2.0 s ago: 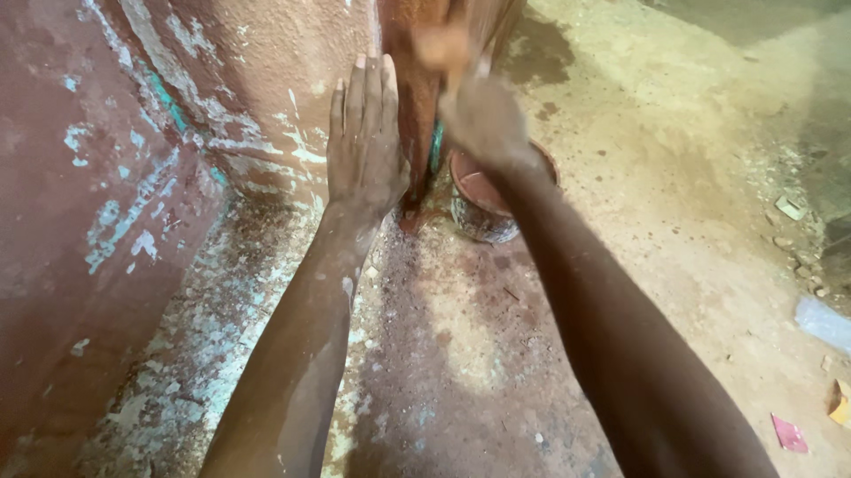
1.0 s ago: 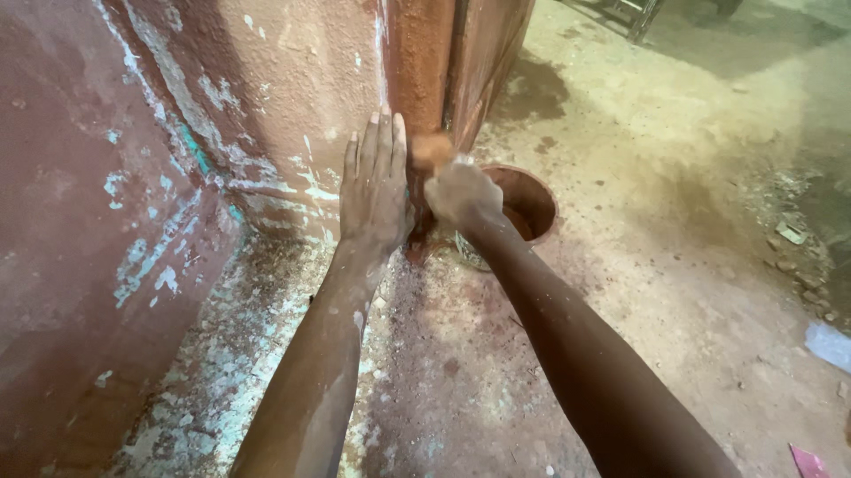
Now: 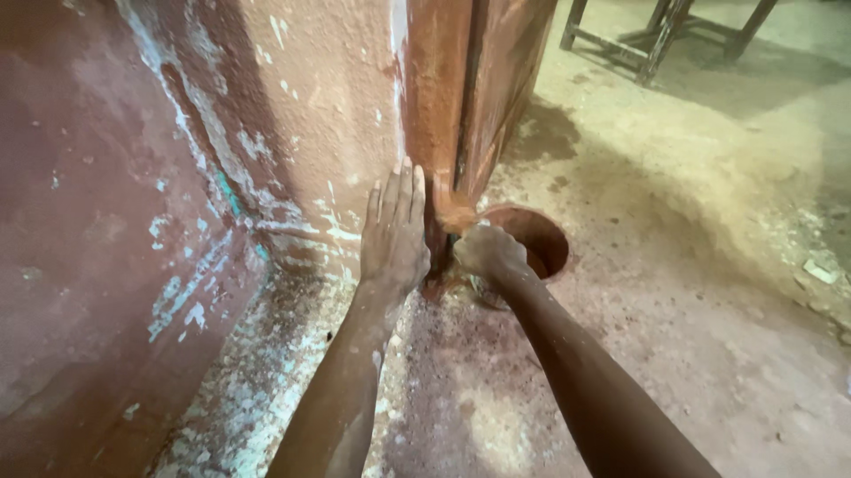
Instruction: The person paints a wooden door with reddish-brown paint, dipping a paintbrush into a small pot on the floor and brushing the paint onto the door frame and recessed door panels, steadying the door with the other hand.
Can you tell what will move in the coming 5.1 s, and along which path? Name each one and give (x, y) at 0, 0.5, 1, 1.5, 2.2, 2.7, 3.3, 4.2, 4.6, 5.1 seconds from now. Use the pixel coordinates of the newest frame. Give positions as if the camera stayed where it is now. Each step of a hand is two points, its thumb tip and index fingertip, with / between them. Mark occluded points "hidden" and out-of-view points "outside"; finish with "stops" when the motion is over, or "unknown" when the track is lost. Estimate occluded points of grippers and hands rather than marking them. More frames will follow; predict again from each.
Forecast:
wooden paintbrush: (457, 218) (463, 146) (468, 205) (473, 239) (458, 247) (457, 249) (455, 251) (448, 253) (475, 159) (467, 225)
left hand: (418, 245)/(415, 171) (427, 250)/(425, 171) (421, 245)/(425, 171) (420, 264)/(420, 186) (412, 271)/(414, 194) (412, 264)/(416, 201) (413, 261)/(412, 187) (407, 249)/(409, 189) (413, 261)/(413, 190) (412, 259)/(415, 193)
right hand: (463, 244)/(469, 243) (463, 190)/(487, 168) (472, 246)/(480, 246) (481, 261)/(495, 260) (468, 265)/(482, 260) (465, 165)/(472, 179) (454, 256)/(437, 234) (436, 244)/(442, 241) (466, 171)/(479, 174) (480, 246)/(486, 260)

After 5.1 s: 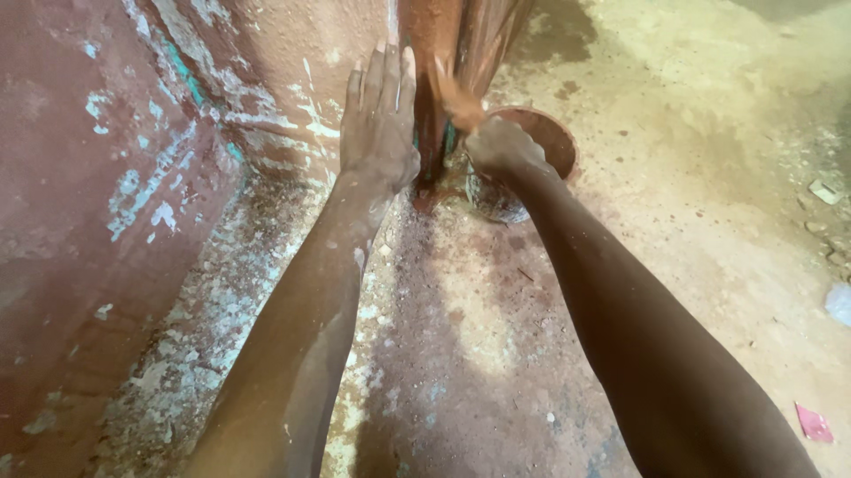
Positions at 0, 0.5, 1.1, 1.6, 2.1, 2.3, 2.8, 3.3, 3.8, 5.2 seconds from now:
wooden paintbrush: (464, 109) (456, 116) (470, 63) (467, 70) (471, 88) (468, 122) (463, 76) (480, 53) (447, 146) outside
left hand: (401, 144)/(405, 61) (405, 147)/(409, 62) (406, 155)/(408, 61) (413, 162)/(411, 73) (414, 162)/(414, 70) (409, 161)/(416, 72) (418, 164)/(418, 73) (420, 156)/(419, 66) (391, 150)/(408, 65) (400, 138)/(395, 52)
right hand: (477, 133)/(482, 151) (463, 123)/(463, 137) (481, 105)/(490, 99) (473, 108)/(487, 118) (486, 125)/(496, 132) (486, 151)/(491, 160) (473, 108)/(486, 113) (482, 111)/(497, 103) (459, 157)/(472, 162) (465, 2)/(462, 16)

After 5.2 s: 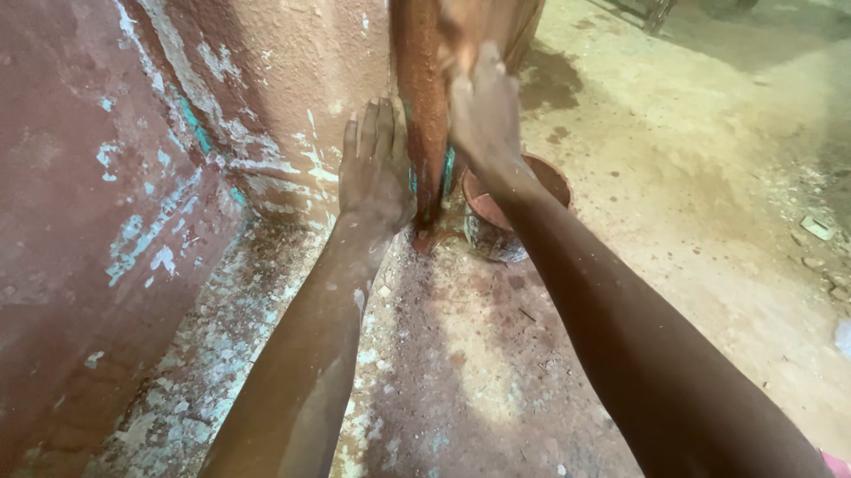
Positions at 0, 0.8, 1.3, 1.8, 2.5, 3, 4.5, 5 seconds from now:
wooden paintbrush: (464, 40) (438, 67) (440, 172) (481, 125) (463, 166) (466, 153) (465, 196) (487, 79)
left hand: (402, 189)/(396, 111) (403, 195)/(392, 119) (397, 188)/(390, 110) (406, 184)/(393, 125) (403, 202)/(396, 128) (408, 192)/(407, 120) (407, 188)/(399, 123) (411, 204)/(399, 124)
right hand: (461, 68)/(459, 79) (448, 84)/(429, 98) (446, 179)/(444, 198) (495, 148)/(499, 172) (483, 186)/(477, 204) (484, 181)/(482, 200) (476, 195)/(489, 200) (488, 120)/(511, 104)

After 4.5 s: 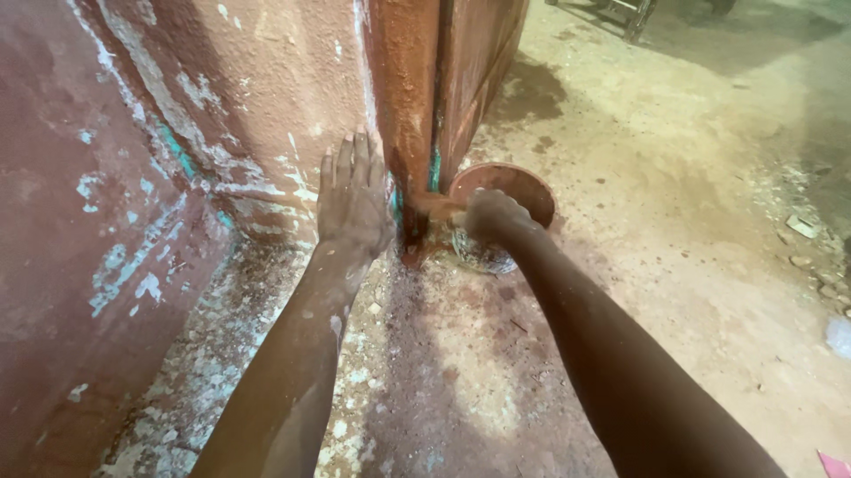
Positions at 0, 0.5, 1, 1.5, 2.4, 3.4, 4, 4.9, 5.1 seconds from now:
wooden paintbrush: (447, 210) (459, 94) (434, 202) (450, 100) (465, 74) (443, 152) (463, 126) (424, 157) (464, 129)
left hand: (386, 205)/(375, 141) (391, 221)/(374, 142) (380, 208)/(377, 140) (393, 234)/(378, 153) (388, 222)/(387, 143) (378, 212)/(384, 134) (385, 203)/(379, 133) (412, 210)/(379, 133) (388, 207)/(381, 134)
right hand: (457, 209)/(471, 212) (462, 135)/(485, 117) (446, 212)/(455, 220) (450, 148)/(470, 136) (466, 88)/(450, 110) (452, 175)/(458, 198) (479, 160)/(460, 174) (431, 159)/(419, 190) (477, 157)/(464, 180)

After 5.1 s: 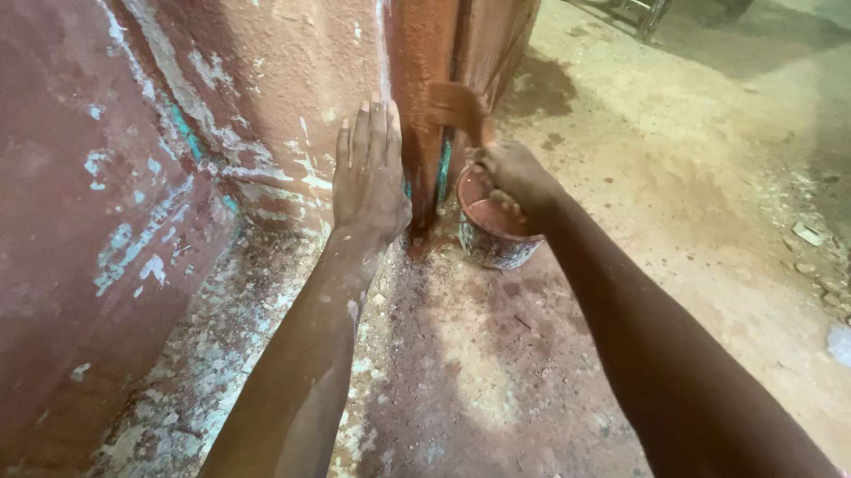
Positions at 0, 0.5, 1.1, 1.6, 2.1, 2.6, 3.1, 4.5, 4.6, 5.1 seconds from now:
wooden paintbrush: (475, 117) (441, 168) (445, 135) (452, 103) (441, 170) (477, 76) (536, 195) (663, 141) stops
small paint pot: (504, 215) (504, 215) (504, 215) (504, 215) (504, 215) (504, 215) (504, 215) (632, 138) (632, 126) (634, 100)
left hand: (393, 195)/(388, 119) (387, 194)/(386, 106) (371, 195)/(381, 115) (390, 207)/(386, 123) (393, 202)/(389, 126) (402, 210)/(397, 140) (480, 204)/(452, 202) (629, 129)/(626, 137) (634, 114)/(629, 123) (666, 119)/(637, 111)
right hand: (487, 146)/(473, 170) (447, 167)/(439, 180) (449, 169)/(460, 160) (449, 140)/(463, 148) (448, 187)/(451, 200) (482, 114)/(504, 106) (557, 191)/(559, 203) (706, 220)/(733, 205) (704, 204)/(728, 190) (682, 165)/(697, 153)

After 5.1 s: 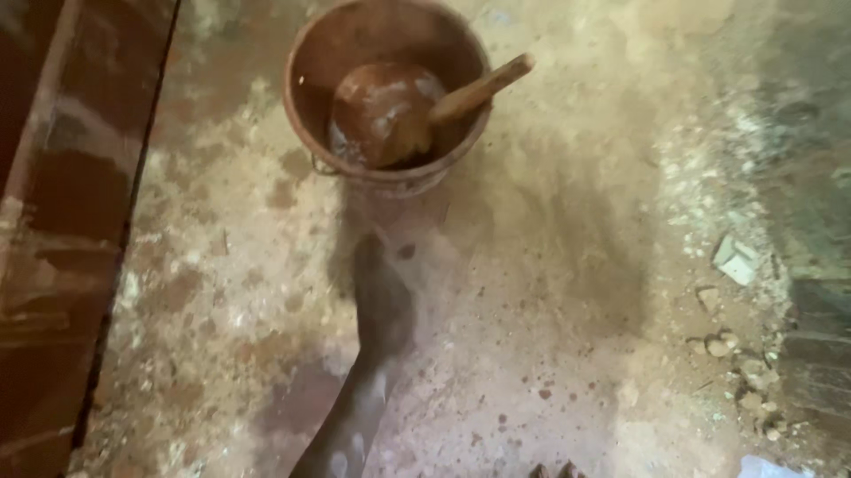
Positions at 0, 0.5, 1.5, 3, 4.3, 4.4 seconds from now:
wooden paintbrush: (449, 106) (449, 106) (427, 96) (148, 56) outside outside
small paint pot: (390, 96) (390, 96) (401, 122) (313, 145) stops
left hand: (444, 260)/(378, 209) (466, 345)/(412, 263) (338, 183)/(375, 190) (68, 295)/outside outside outside
right hand: (487, 424)/(521, 385) (486, 197)/(496, 136) (439, 96)/(435, 82) (241, 77)/(259, 95) outside outside

